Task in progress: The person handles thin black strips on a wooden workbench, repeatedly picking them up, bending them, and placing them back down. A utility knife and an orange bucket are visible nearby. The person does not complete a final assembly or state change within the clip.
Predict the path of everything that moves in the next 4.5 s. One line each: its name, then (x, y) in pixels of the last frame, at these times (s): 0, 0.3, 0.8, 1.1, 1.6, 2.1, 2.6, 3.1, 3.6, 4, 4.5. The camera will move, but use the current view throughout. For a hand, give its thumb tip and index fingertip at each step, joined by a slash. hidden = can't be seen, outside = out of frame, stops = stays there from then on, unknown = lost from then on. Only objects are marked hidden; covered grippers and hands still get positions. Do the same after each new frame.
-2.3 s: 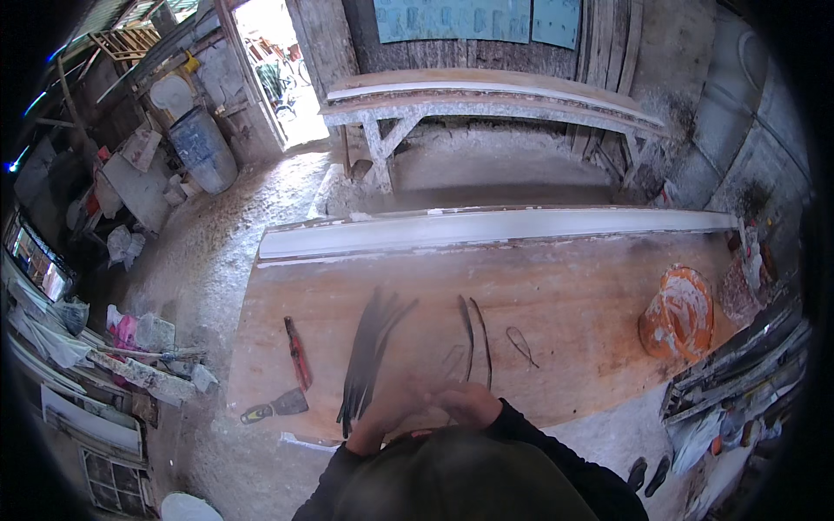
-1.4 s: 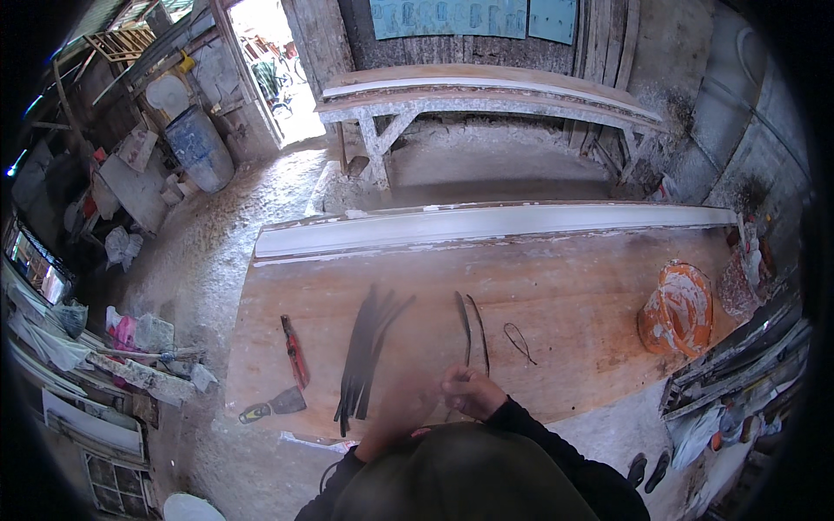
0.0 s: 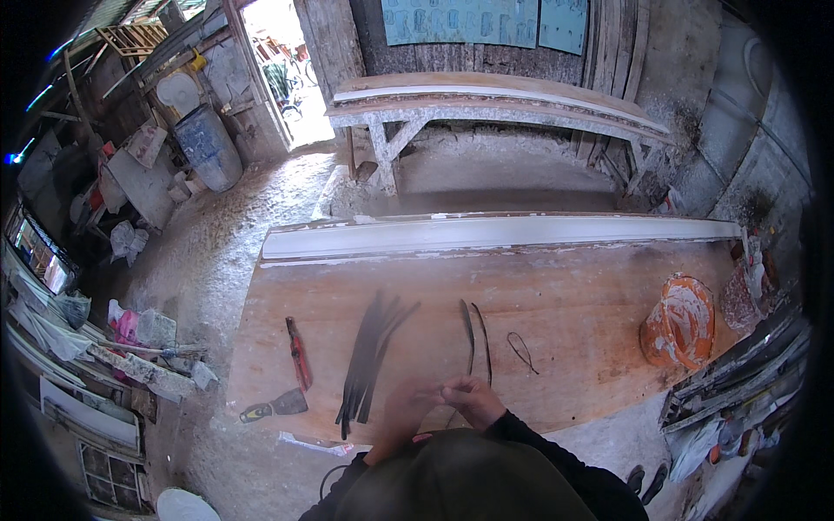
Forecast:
thin black strip: (439, 392) (437, 386) (440, 375) (433, 393) (449, 376) (463, 375) (456, 378) (436, 390) (458, 395) (445, 386) (447, 379)
left hand: (434, 397)/(432, 389) (430, 393)/(429, 385) (416, 393)/(414, 390) (406, 390)/(404, 387) (448, 409)/(442, 387) (446, 403)/(443, 393) (419, 392)/(427, 394) (416, 395)/(416, 389) (442, 416)/(440, 412) (419, 397)/(422, 394) (427, 395)/(416, 397)
right hand: (447, 393)/(444, 391) (442, 393)/(436, 388) (438, 399)/(445, 392) (440, 407)/(444, 396) (445, 387)/(449, 386) (449, 389)/(456, 385) (466, 376)/(465, 373) (455, 395)/(448, 385) (467, 378)/(466, 363) (459, 387)/(454, 363) (465, 375)/(462, 364)

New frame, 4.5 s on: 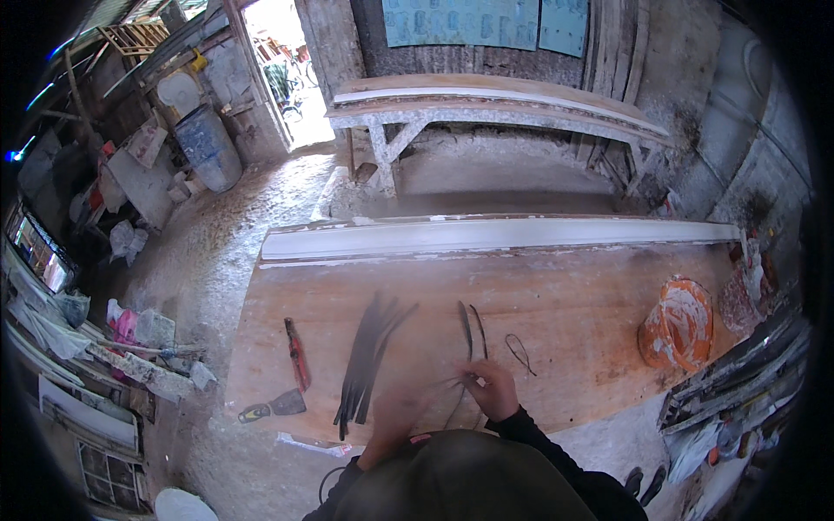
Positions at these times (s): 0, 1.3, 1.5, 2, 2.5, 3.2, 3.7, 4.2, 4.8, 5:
thin black strip: (446, 383) (450, 381) (418, 389) (431, 398) (445, 386) (440, 393) (454, 385) (421, 396) (467, 388) (463, 391)
left hand: (425, 399)/(414, 400) (425, 403)/(421, 396) (393, 377)/(388, 376) (416, 393)/(418, 390) (424, 405)/(420, 403) (430, 402)/(430, 397) (436, 408)/(434, 399) (408, 380)/(405, 380) (461, 423)/(459, 423) (464, 431)/(453, 434)
right hand: (464, 378)/(460, 368) (465, 376)/(465, 367) (447, 405)/(444, 398) (447, 407)/(447, 403) (464, 380)/(465, 375) (454, 397)/(456, 392) (475, 375)/(473, 366) (445, 422)/(433, 413) (470, 369)/(472, 362) (463, 368)/(463, 354)

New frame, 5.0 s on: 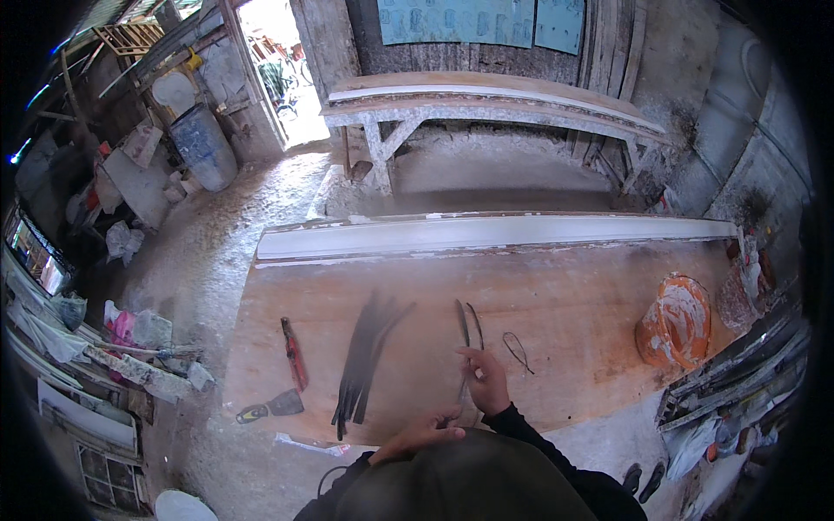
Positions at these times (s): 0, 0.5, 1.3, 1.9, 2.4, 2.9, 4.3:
thin black strip: (461, 389) (426, 381) (446, 381) (442, 392) (422, 399) (515, 349) (508, 350)
thin black strip: (467, 344) (467, 344) (467, 344) (467, 344) (467, 344) (467, 344) (428, 379)
left hand: (463, 430)/(452, 433) (400, 383)/(403, 378) (417, 398)/(419, 397) (427, 401)/(426, 401) (394, 370)/(395, 373) (457, 408)/(447, 403) (390, 390)/(385, 386)
right hand: (461, 367)/(461, 352) (463, 386)/(458, 383) (467, 374)/(472, 372) (467, 377)/(472, 373) (447, 422)/(450, 420) (521, 372)/(528, 370) (513, 360)/(505, 356)

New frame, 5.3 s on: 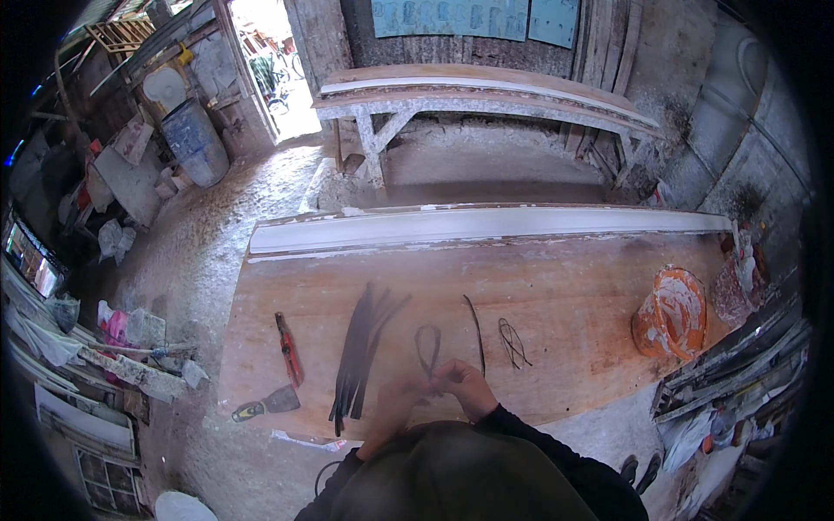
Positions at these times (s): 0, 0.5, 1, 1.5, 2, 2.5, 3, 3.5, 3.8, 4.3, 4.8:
thin black strip: (429, 346) (409, 356) (401, 367) (397, 370) (398, 360) (395, 376) (441, 366) (438, 369) (420, 365) (452, 365) (458, 365)
left hand: (425, 384)/(427, 385) (422, 382)/(427, 383) (416, 383)/(419, 385) (418, 386)/(419, 386) (419, 387)/(417, 389) (418, 388)/(416, 386) (424, 393)/(414, 389) (426, 391)/(418, 388) (423, 382)/(419, 380) (423, 385)/(415, 377) (429, 390)/(416, 371)
right hand: (434, 382)/(439, 378) (430, 389)/(432, 385) (433, 393)/(426, 383) (431, 399)/(427, 392) (430, 401)/(423, 393) (432, 388)/(429, 387) (431, 384)/(430, 385) (436, 384)/(434, 382) (437, 385)/(439, 380) (436, 396)/(429, 391) (439, 386)/(436, 381)

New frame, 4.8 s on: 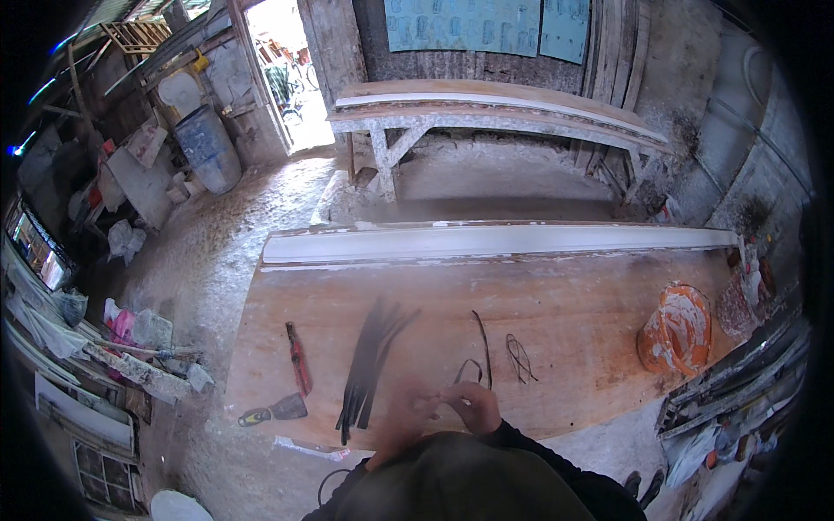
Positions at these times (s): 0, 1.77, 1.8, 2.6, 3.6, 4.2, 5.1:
thin black strip: (465, 379) (435, 408) (435, 409) (450, 385) (458, 390) (437, 401) (432, 394)
left hand: (437, 402)/(424, 383) (434, 407)/(432, 402) (434, 406)/(432, 402) (424, 397)/(423, 394) (449, 412)/(443, 393) (436, 405)/(434, 402) (414, 395)/(408, 395)
right hand: (447, 399)/(443, 394) (450, 404)/(442, 402) (451, 404)/(443, 402) (438, 401)/(437, 395) (451, 395)/(449, 389) (445, 399)/(447, 394) (467, 392)/(457, 386)

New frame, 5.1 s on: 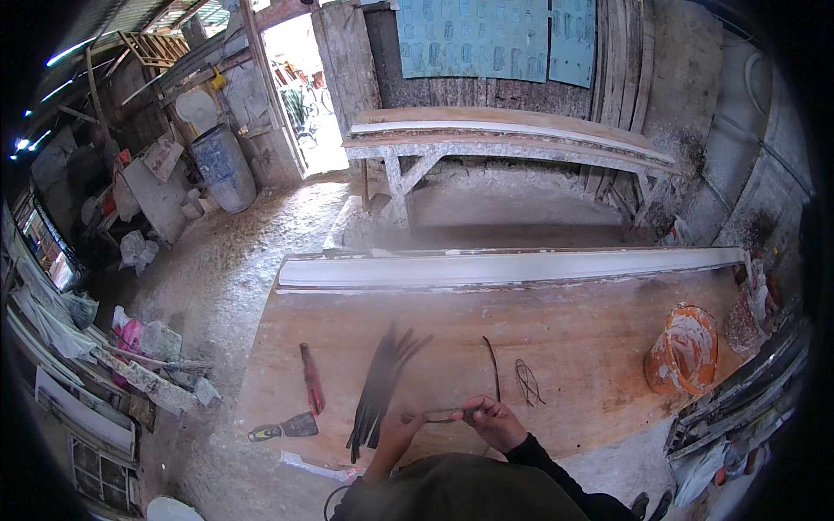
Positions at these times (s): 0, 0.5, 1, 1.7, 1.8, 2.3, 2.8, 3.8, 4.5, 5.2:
thin black strip: (442, 415) (462, 429) (442, 420) (465, 427) (472, 429) (435, 425) (460, 423) (443, 426) (453, 417) (443, 428)
left hand: (424, 417)/(418, 417) (450, 443)/(448, 441) (420, 411)/(413, 408) (457, 444)/(455, 443) (460, 453)/(456, 452) (419, 411)/(413, 407) (446, 435)/(447, 431) (433, 421)/(428, 420) (436, 433)/(433, 430) (429, 420)/(424, 420)
right hand: (477, 414)/(467, 407) (471, 417)/(474, 407) (465, 434)/(465, 431) (468, 419)/(473, 414) (476, 408)/(480, 402) (463, 438)/(453, 437) (468, 419)/(471, 414) (461, 444)/(459, 439) (475, 410)/(480, 405) (463, 444)/(456, 437)

